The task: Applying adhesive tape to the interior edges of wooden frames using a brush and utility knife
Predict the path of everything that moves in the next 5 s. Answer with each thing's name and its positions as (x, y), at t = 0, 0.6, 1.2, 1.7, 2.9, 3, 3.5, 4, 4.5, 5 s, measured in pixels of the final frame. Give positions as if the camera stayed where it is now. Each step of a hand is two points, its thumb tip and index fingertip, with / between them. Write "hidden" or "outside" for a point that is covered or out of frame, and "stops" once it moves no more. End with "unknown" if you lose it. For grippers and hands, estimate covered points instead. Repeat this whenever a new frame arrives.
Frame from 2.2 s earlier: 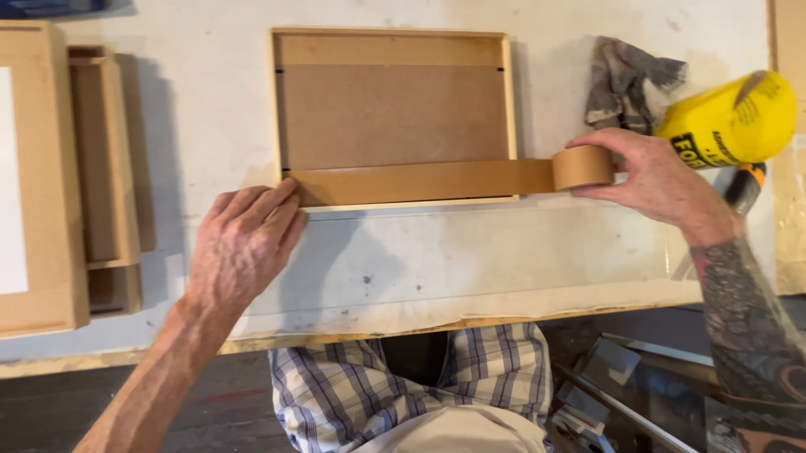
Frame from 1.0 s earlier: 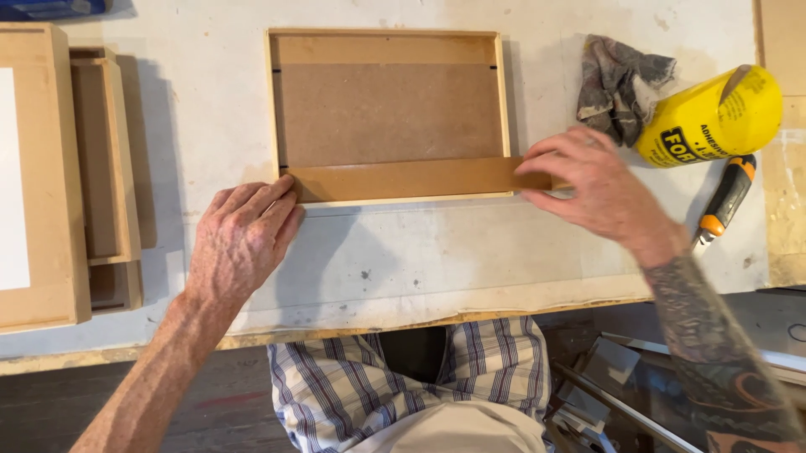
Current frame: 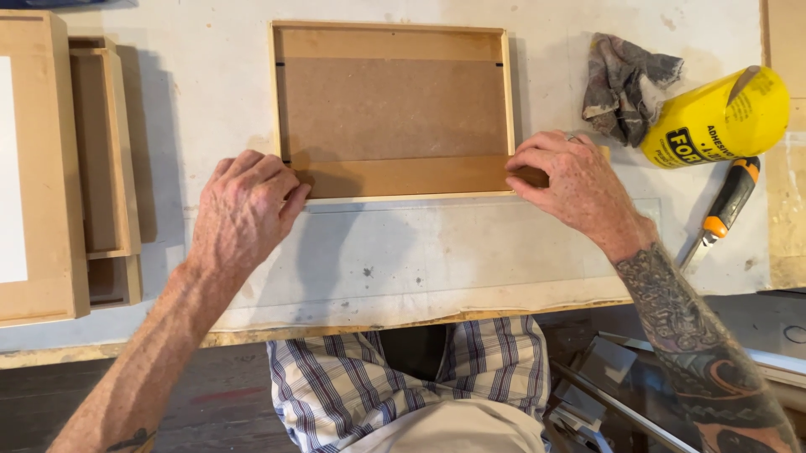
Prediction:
roll of brown paper tape: (602, 154) hidden hidden hidden hidden hidden (589, 167) (607, 139) (602, 84) (602, 84)
strip of brown paper tape: (405, 176) (404, 176) (403, 176) (403, 177) (410, 161) (416, 154) (428, 153) (533, 181) (577, 324) (586, 284)
left hand: (302, 185)/(293, 192) (299, 191)/(289, 190) (298, 189)/(290, 189) (298, 189)/(289, 190) (297, 191)/(297, 163) (313, 186)/(302, 152) (476, 164)/(503, 156) (512, 186)/(519, 178) (571, 259)/(560, 243) (583, 219)/(578, 206)
right hand: (507, 179)/(509, 172) (513, 167)/(511, 157) (509, 177)/(507, 157) (508, 165)/(507, 159) (509, 182)/(517, 171) (511, 180)/(519, 171) (557, 172)/(583, 148) (614, 139)/(611, 113) (585, 273)/(604, 230) (602, 218)/(601, 204)

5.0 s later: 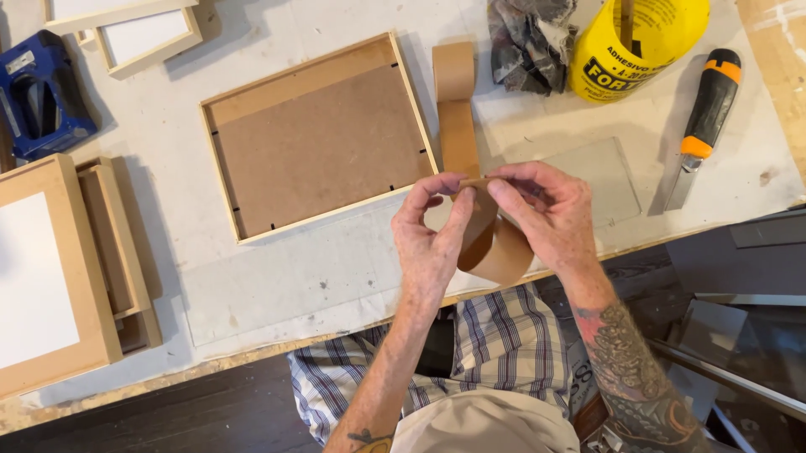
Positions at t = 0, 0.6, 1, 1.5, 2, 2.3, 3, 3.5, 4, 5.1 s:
strip of brown paper tape: (495, 255) (483, 257) (473, 248) (480, 232) (497, 254) (476, 256) (483, 236) (478, 247) (469, 269) (494, 245)
black and orange utility knife: (705, 118) (705, 118) (705, 118) (705, 118) (705, 118) (700, 124) (601, 170) (587, 196) (638, 226) (557, 181)
left hand: (472, 192)/(464, 181) (468, 174)/(458, 157) (435, 181)/(435, 169) (473, 188)/(479, 185) (460, 193)/(460, 192) (453, 204)/(452, 190) (449, 207)/(441, 174) (449, 210)/(445, 182) (428, 228)/(427, 210) (490, 206)/(469, 183)
right hand: (492, 186)/(493, 172) (488, 170)/(487, 167) (487, 180)/(486, 175) (496, 186)/(499, 165) (734, 130)/(725, 107) (734, 143)/(680, 131) (595, 190)/(567, 150) (580, 207)/(556, 177) (660, 257)/(605, 214) (534, 199)/(521, 167)

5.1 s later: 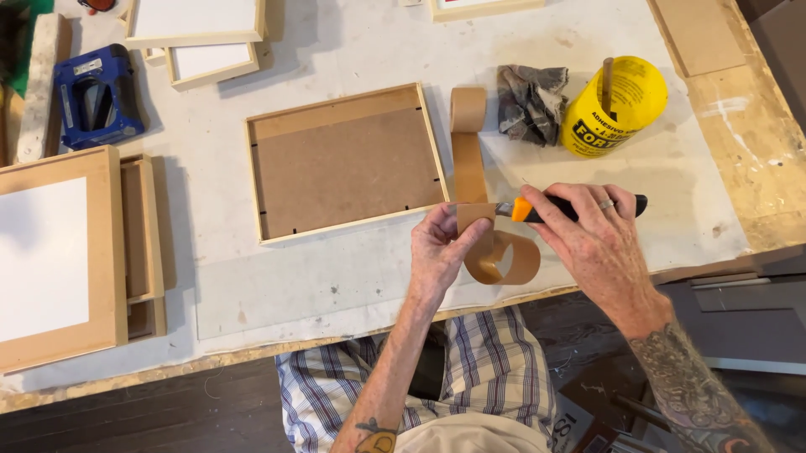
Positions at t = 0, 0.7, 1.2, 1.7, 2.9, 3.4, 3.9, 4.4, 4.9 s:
strip of brown paper tape: (499, 259) (483, 185) (482, 244) (494, 281) (485, 329) (459, 337) (496, 395) (391, 263) (373, 269)
black and orange utility knife: (554, 208) (675, 194) (678, 212) stops
left hand: (497, 225)/(481, 205) (460, 153)/(461, 119) (470, 198)/(473, 183) (495, 221)/(491, 209) (394, 275)/(394, 262) outside (401, 337)/(406, 334) (282, 298)/(286, 294) (605, 201)/(543, 107)
right hand: (535, 222)/(526, 193) (665, 194)/(684, 183) (500, 141)/(496, 125) (543, 204)/(533, 193) (510, 394)/(517, 378) (507, 300)/(503, 276) (439, 380)/(445, 364) (471, 273)/(466, 239) (630, 90)/(638, 86)

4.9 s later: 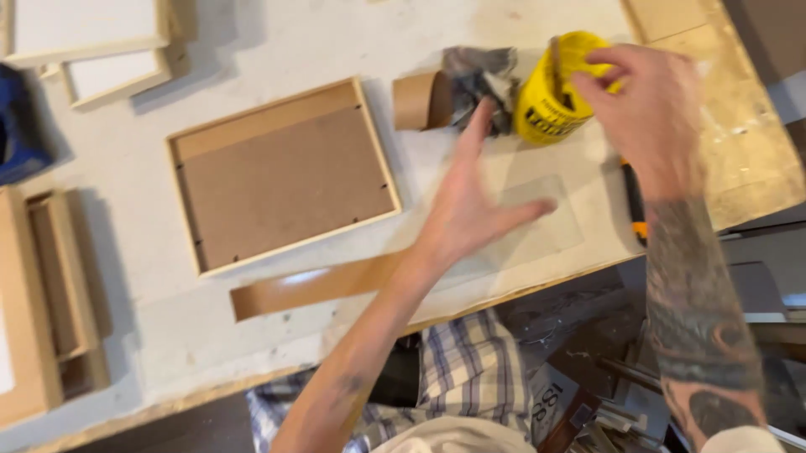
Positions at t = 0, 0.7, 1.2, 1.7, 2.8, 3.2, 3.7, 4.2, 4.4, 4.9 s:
strip of brown paper tape: (350, 279) (350, 279) (350, 279) (350, 279) (352, 273) (367, 268) (362, 271) (340, 279) (359, 274) (338, 282)
black foam brush with wooden handle: (557, 69) (622, 67) (616, 84) (550, 191) (290, 306) (284, 304) (459, 253) (329, 304) (443, 270) (331, 295)
yellow plastic adhesive container: (563, 88) (590, 95) (580, 89) (553, 101) stops
left hand: (554, 204)/(483, 101) (613, 128)/(587, 57) (597, 126)/(567, 54) (362, 265)/(353, 237) (262, 312)/(261, 304) (268, 309)/(266, 303) (265, 314)/(264, 307) (266, 315)/(261, 308) stops
right hand: (575, 74)/(584, 67) (616, 68)/(621, 68) (648, 79)/(634, 79) (572, 205)/(561, 185) (301, 298)/(309, 287) (298, 295)/(301, 287) (471, 243)/(480, 235) (343, 294)/(344, 285) (457, 258)/(461, 252) (339, 284)/(342, 274)

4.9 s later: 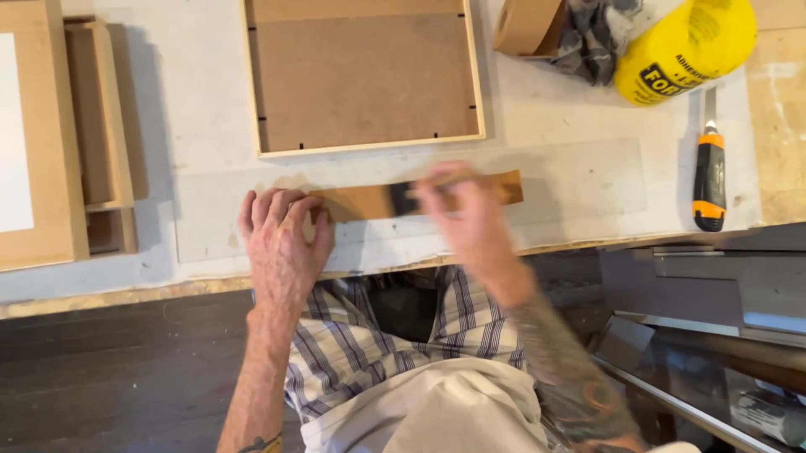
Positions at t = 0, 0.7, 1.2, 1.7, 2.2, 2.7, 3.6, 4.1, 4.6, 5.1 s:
strip of brown paper tape: (384, 201) (390, 195) (418, 192) (406, 199) (408, 196) (427, 183) (414, 134) (373, 140) (365, 141) (365, 143)
black foam brush with wooden handle: (428, 193) (377, 203) (316, 183) (276, 183) (738, 3) (706, 1) (706, 1) (706, 1) hidden hidden
left hand: (323, 215)/(319, 204) (481, 239)/(445, 211) (465, 241)/(435, 235) (465, 246)/(445, 222) (428, 222)/(441, 187) (437, 206)/(429, 173) (277, 173)/(259, 131) (269, 149)/(254, 105) (260, 140)/(255, 107) (260, 141)/(255, 108)
right hand: (423, 188)/(427, 180) (375, 205)/(377, 188) (313, 199)/(330, 184) (283, 178)/(288, 170) outside/(741, 11) (522, 209)/(534, 165) (505, 120)/(510, 110) (462, 126)/(469, 120) (461, 132)/(469, 125) (462, 133)/(470, 125)

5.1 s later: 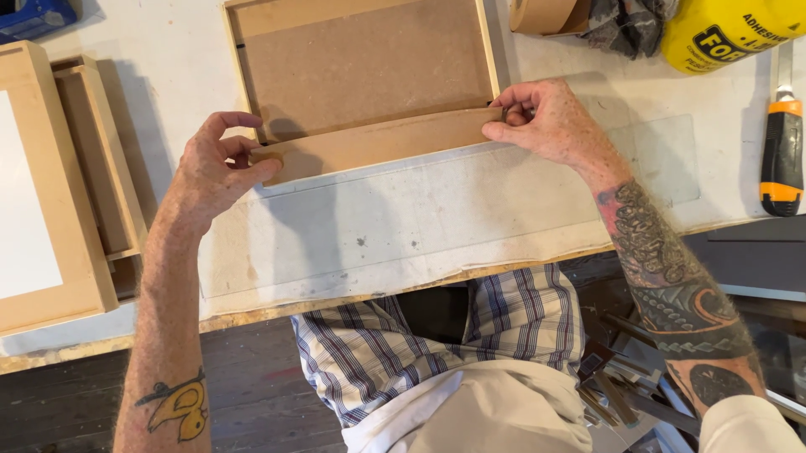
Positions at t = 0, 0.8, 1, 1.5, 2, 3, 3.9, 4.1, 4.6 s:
left hand: (269, 167)/(260, 130) (274, 165)/(263, 127) (273, 165)/(261, 128) (271, 165)/(262, 129) (274, 168)/(264, 129) (273, 171)/(258, 138) (272, 179)/(264, 140) (270, 181)/(257, 142) (273, 180)/(266, 194)
right hand: (485, 130)/(493, 119) (504, 126)/(516, 105) (490, 134)/(511, 107) (493, 135)/(516, 109) (500, 128)/(519, 106) (511, 132)/(534, 99) (502, 136)/(523, 107) stops

